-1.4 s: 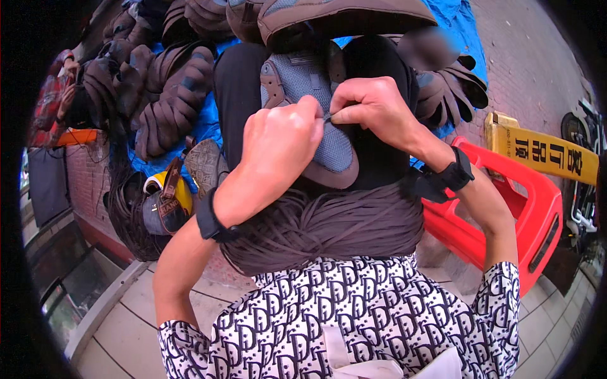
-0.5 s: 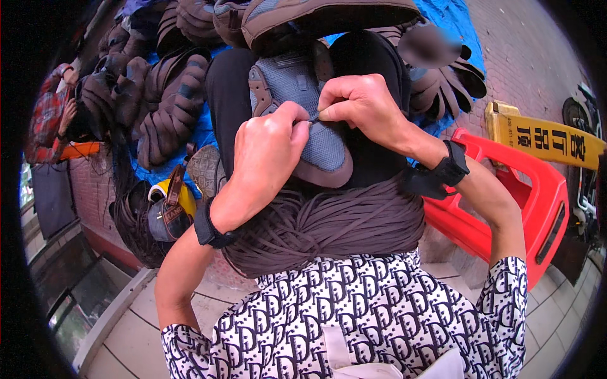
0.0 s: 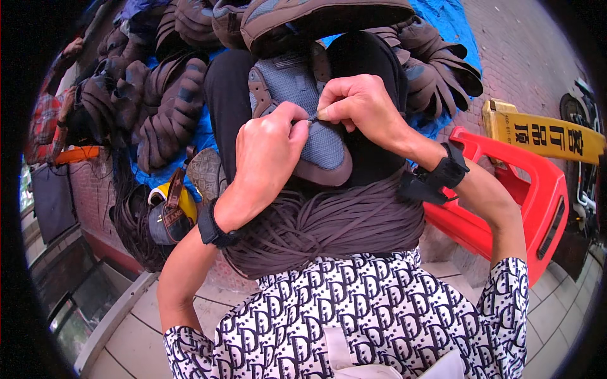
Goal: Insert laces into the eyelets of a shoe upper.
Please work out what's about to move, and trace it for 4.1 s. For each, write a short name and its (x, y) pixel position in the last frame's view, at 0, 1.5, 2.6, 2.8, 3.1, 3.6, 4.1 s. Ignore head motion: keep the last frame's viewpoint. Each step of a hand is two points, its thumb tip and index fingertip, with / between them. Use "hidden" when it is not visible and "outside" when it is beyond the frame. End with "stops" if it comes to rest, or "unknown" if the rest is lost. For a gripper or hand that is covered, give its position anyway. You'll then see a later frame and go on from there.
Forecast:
right hand: (325, 114)/(325, 114) (327, 112)/(323, 106) (327, 111)/(321, 105) (328, 120)/(326, 108) (323, 116)/(324, 114) (321, 112)/(316, 110) (325, 112)/(317, 104)

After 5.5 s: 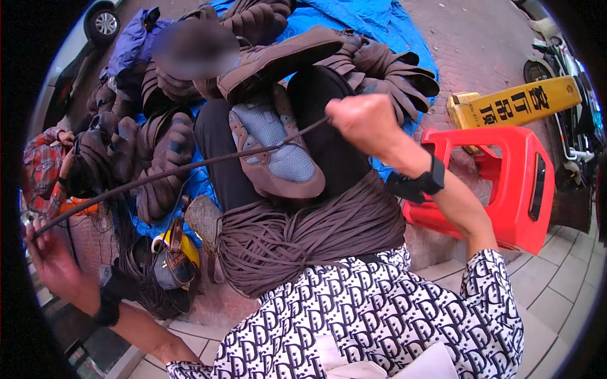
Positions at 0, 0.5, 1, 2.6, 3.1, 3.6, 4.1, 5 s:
dark brown shoelace: (228, 157) (275, 144) outside (296, 143) (265, 163) (256, 169) (266, 151) (253, 153)
right hand: (339, 115)/(339, 110) (476, 13)/outside unknown

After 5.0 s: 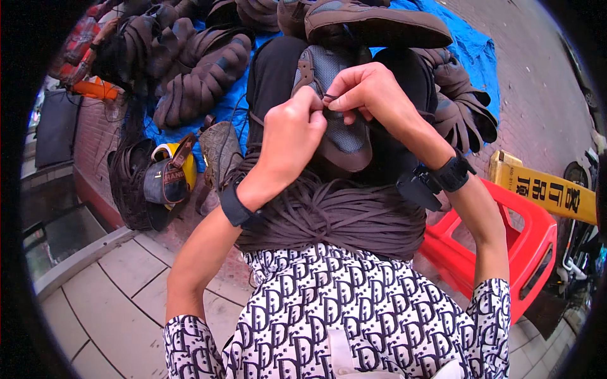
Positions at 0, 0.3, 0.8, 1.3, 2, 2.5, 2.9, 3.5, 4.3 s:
brown and blue-grey mesh shoe upper: (334, 109) (339, 101) (339, 101) (352, 70) (318, 91) (323, 105) (321, 117) (325, 114) (329, 117)
dark brown shoelace: (325, 102) (330, 103) (327, 99) (328, 66) (378, 165) (310, 99) (310, 119) (311, 119) (306, 115)
left hand: (316, 110)/(316, 104) (320, 111)/(324, 91) (310, 111)/(307, 93) (309, 66)/(304, 52) (275, 111)/(277, 98) (287, 119)/(289, 104) (295, 129)/(296, 114) (305, 137)/(298, 119) (299, 131)/(290, 119)
right hand: (334, 104)/(331, 100) (340, 104)/(336, 99) (341, 97)/(336, 93) (339, 70)/(336, 63) (305, 156)/(301, 149) (326, 88)/(313, 81) (323, 119)/(313, 113) (317, 116)/(310, 107) (313, 115)/(301, 108)

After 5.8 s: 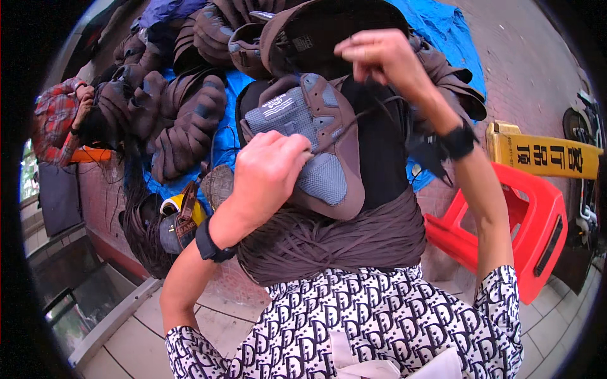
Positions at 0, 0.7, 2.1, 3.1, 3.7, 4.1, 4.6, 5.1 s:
dark brown shoelace: (340, 135) (319, 144) (326, 141) (325, 138) (324, 138) (321, 135) (295, 150) (307, 142)
left hand: (302, 157)/(303, 151) (304, 138)/(310, 131) (312, 120)/(316, 123) (315, 128)/(322, 127) (313, 138)/(311, 133) (312, 136)/(306, 138) (283, 130)/(287, 127) (289, 139)/(295, 129)
right hand: (346, 54)/(339, 59) (325, 144)/(317, 109) (343, 137)/(350, 136) (334, 138)/(336, 127) (333, 132)/(333, 115) (330, 134)/(335, 112) (315, 132)/(318, 125) (309, 127)/(305, 119)

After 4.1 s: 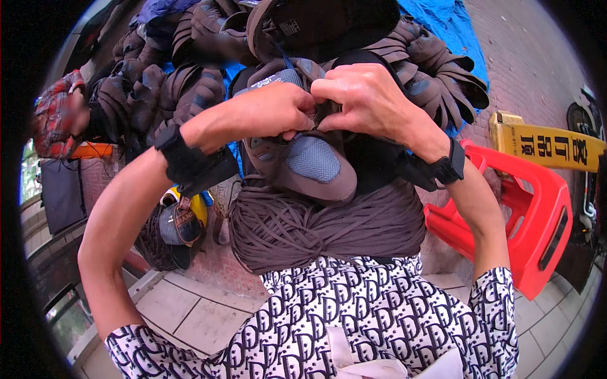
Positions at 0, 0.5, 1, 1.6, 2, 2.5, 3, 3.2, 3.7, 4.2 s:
brown and blue-grey mesh shoe upper: (303, 135) (296, 132) (307, 130) (311, 130) (309, 130) (311, 131) (309, 133) (312, 132) (296, 121) (309, 133)
dark brown shoelace: (315, 123) (287, 140) (300, 131) (307, 107) (299, 108) (299, 112) (299, 106) (292, 98) (302, 116) (302, 128)
left hand: (306, 125)/(301, 127) (274, 120)/(278, 116) (281, 128)/(286, 118) (295, 108)/(299, 102) (291, 105)/(296, 101) (286, 102)/(289, 98) (292, 99)/(291, 89) (292, 117)/(288, 95) (335, 189)/(349, 159) (271, 163)/(262, 143)
right hand: (324, 122)/(328, 99) (308, 121)/(311, 113) (302, 115)/(298, 108) (311, 91)/(296, 81) (306, 102)/(296, 93) (305, 109)/(291, 81) (304, 121)/(300, 116) (295, 117)/(293, 113) (273, 85)/(283, 73) (293, 98)/(294, 104)

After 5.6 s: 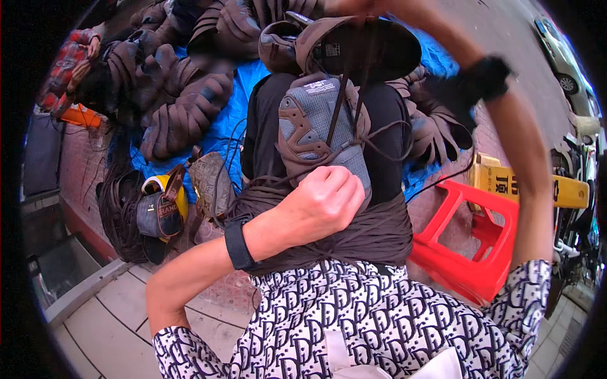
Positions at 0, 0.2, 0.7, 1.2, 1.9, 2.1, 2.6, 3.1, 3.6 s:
dark brown shoelace: (341, 118) (337, 113) (359, 95) (371, 77) (299, 115) (312, 114) (311, 87) (286, 103) (295, 93)
left hand: (335, 200)/(343, 181) (330, 204)/(336, 186) (322, 194)/(335, 175) (367, 89)/(368, 96) (190, 127)/(200, 134) (241, 119)/(246, 94) (321, 84)/(324, 104) (162, 27)/(181, 24) (252, 48)/(248, 41)
right hand: (310, 54)/(300, 54) (321, 31)/(311, 32) (436, 20)/(423, 12) (525, 45)/(516, 30) (452, 76)/(441, 55) (367, 101)/(359, 91) (317, 38)/(310, 30) (333, 71)/(319, 57) unknown

